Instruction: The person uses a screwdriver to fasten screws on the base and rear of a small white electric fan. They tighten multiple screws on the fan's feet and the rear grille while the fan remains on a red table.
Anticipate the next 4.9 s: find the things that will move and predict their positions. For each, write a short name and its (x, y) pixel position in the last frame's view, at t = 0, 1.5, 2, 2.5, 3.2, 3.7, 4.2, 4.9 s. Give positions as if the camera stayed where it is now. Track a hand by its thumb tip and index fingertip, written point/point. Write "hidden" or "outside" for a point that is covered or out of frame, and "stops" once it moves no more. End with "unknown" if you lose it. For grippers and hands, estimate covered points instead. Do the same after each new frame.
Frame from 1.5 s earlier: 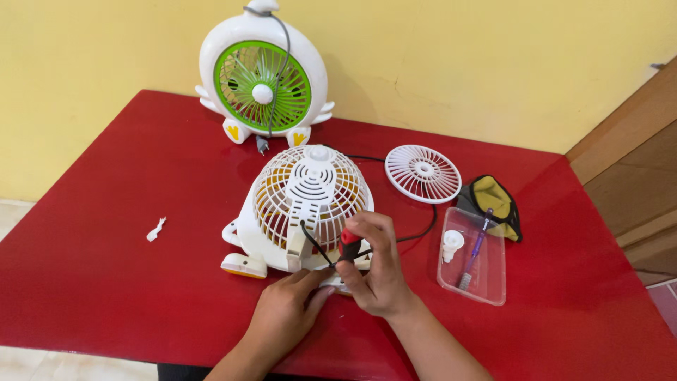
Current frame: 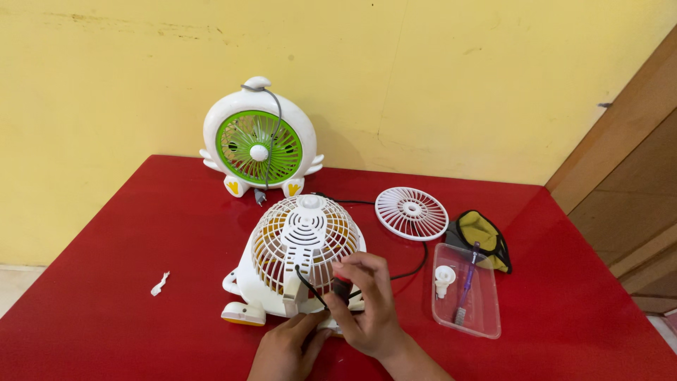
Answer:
red and black screwdriver: (341, 290) (339, 289) (338, 288) (335, 289) (337, 286) (336, 288) (349, 281) (369, 325)
left hand: (325, 334)/(326, 308) (329, 334)/(326, 316) (328, 334)/(328, 316) (330, 338)/(327, 314) (332, 336)/(330, 314) (330, 335)/(331, 317) (328, 334)/(329, 317) (338, 340)/(339, 324)
right hand: (333, 295)/(343, 265) (332, 301)/(336, 270) (335, 297)/(335, 269) (329, 305)/(335, 267) (345, 286)/(342, 257) (332, 298)/(333, 261) (358, 282)/(366, 247) (354, 343)/(358, 311)

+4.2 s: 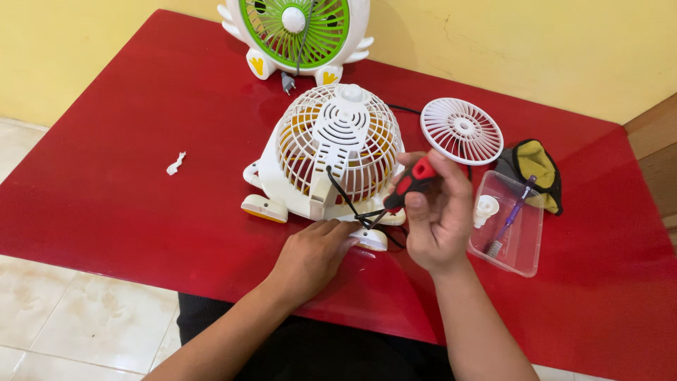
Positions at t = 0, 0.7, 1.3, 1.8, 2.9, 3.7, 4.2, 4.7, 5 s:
red and black screwdriver: (400, 194) (400, 244) (435, 205) (391, 204) (373, 218) (361, 214) (365, 214) (451, 225) (454, 275)
left hand: (351, 242)/(354, 226) (361, 250)/(363, 235) (359, 243)/(362, 227) (359, 241)/(358, 231) (362, 249)/(362, 233) (362, 248)/(363, 232) (363, 246)/(364, 228) (363, 242)/(367, 227) (366, 234)/(367, 221)
right hand: (410, 196)/(434, 156) (379, 257)/(390, 227) (453, 212)/(474, 188) (384, 218)/(408, 193) (380, 233)/(374, 208) (364, 235)/(343, 215) (381, 225)/(365, 212) (467, 239)/(475, 209) (465, 282)/(492, 284)

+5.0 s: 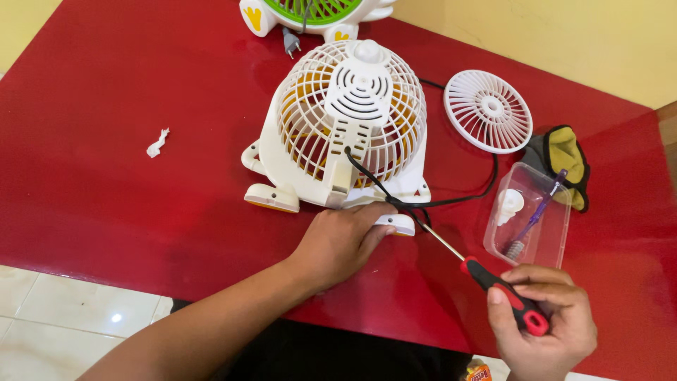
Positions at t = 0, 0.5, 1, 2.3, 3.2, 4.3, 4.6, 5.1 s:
red and black screwdriver: (483, 276) (465, 290) (454, 293) (440, 246) (450, 232) (467, 257) (436, 266) (435, 265)
left hand: (389, 229)/(390, 213) (394, 226)/(393, 211) (397, 226)/(394, 210) (393, 218)/(396, 195) (393, 213)/(396, 198) (375, 212)/(394, 187) (380, 214)/(390, 195) (380, 212)/(391, 193)
right hand: (496, 285)/(528, 289) (475, 300)/(507, 304) (457, 305)/(490, 311) (444, 265)/(439, 234) (434, 237)/(438, 219) (470, 264)/(453, 251) (440, 264)/(424, 252) (441, 260)/(425, 251)

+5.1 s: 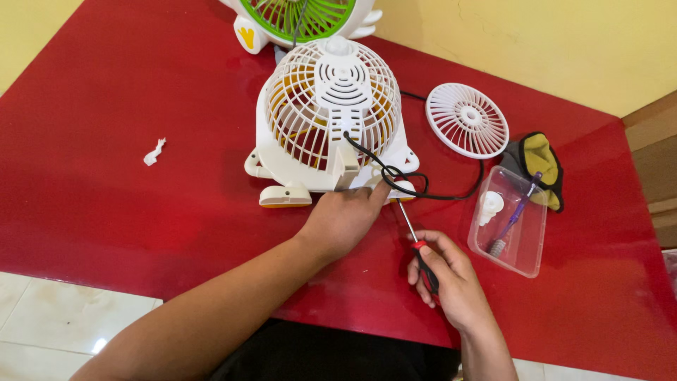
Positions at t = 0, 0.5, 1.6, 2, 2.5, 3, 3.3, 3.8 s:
white fan with orange blades: (329, 117) (329, 118) (311, 127) (310, 125) (315, 130) stops
red and black screwdriver: (420, 251) (415, 250) (457, 237) (400, 224) (405, 225) (411, 222) (425, 221) (408, 211)
left hand: (368, 204)/(378, 185) (381, 202)/(377, 191) (322, 220)/(329, 206) (332, 227)/(332, 208) (315, 230)/(324, 217) (288, 212)/(284, 195) (289, 239)/(280, 209) (299, 265)/(273, 220)
right hand: (425, 245)/(411, 240) (421, 245)/(405, 238) (459, 247)/(453, 224) (389, 242)/(398, 214) (397, 238)/(400, 214) (412, 237)/(405, 209) (429, 235)/(439, 215) (411, 217)/(440, 185)

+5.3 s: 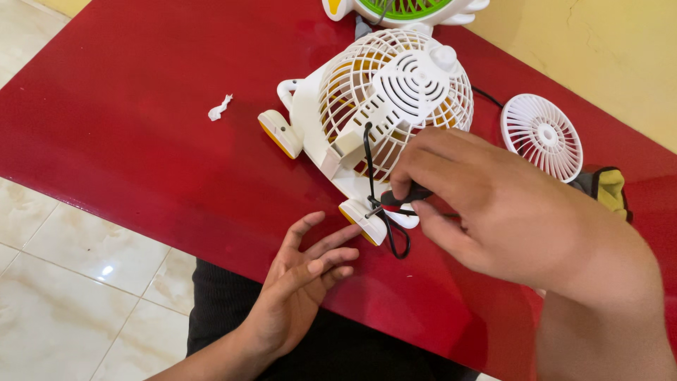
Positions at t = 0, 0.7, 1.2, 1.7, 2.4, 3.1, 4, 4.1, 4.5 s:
red and black screwdriver: (396, 198) (400, 194) (404, 198) (399, 201) (491, 192) (469, 185) (521, 188) (497, 184) (485, 181)
left hand: (319, 259)/(322, 212) (356, 270)/(346, 224) (377, 258)/(349, 202) (378, 258)/(351, 205) (375, 256)/(350, 205) (373, 255)/(351, 202) (403, 252)/(394, 242) (402, 250)/(392, 244) (402, 239)/(408, 220)
right hand: (412, 217)/(398, 191) (391, 200)/(399, 156) (392, 218)/(391, 168) (409, 224)/(403, 184) (500, 200)/(500, 166) (467, 194)/(464, 169) (521, 191)/(537, 164) (501, 193)/(510, 166) (483, 186)/(496, 166)

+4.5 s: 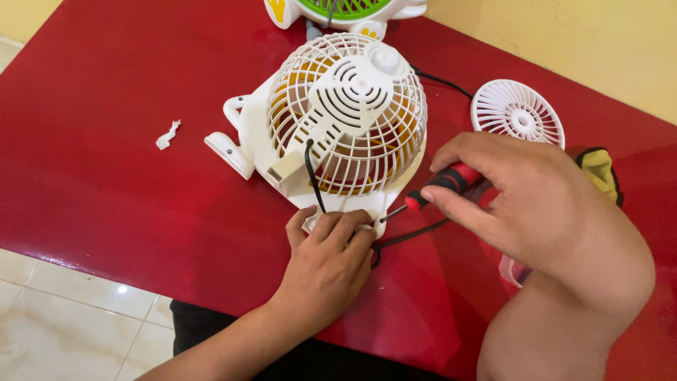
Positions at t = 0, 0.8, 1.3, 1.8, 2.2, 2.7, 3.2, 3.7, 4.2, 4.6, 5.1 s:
red and black screwdriver: (434, 190) (423, 193) (403, 215) (414, 196) (408, 190) (419, 196) (419, 195) (426, 185) (418, 187) (421, 194) (434, 193)
right hand: (431, 197)/(443, 174) (408, 198)/(434, 165) (416, 233)/(404, 210) (396, 185)/(394, 139) (413, 197)/(388, 157) (415, 172)/(398, 158) (418, 210)/(386, 152) (422, 190)/(412, 131) (407, 183)/(409, 137) (419, 217)/(409, 160) (437, 210)/(423, 152)

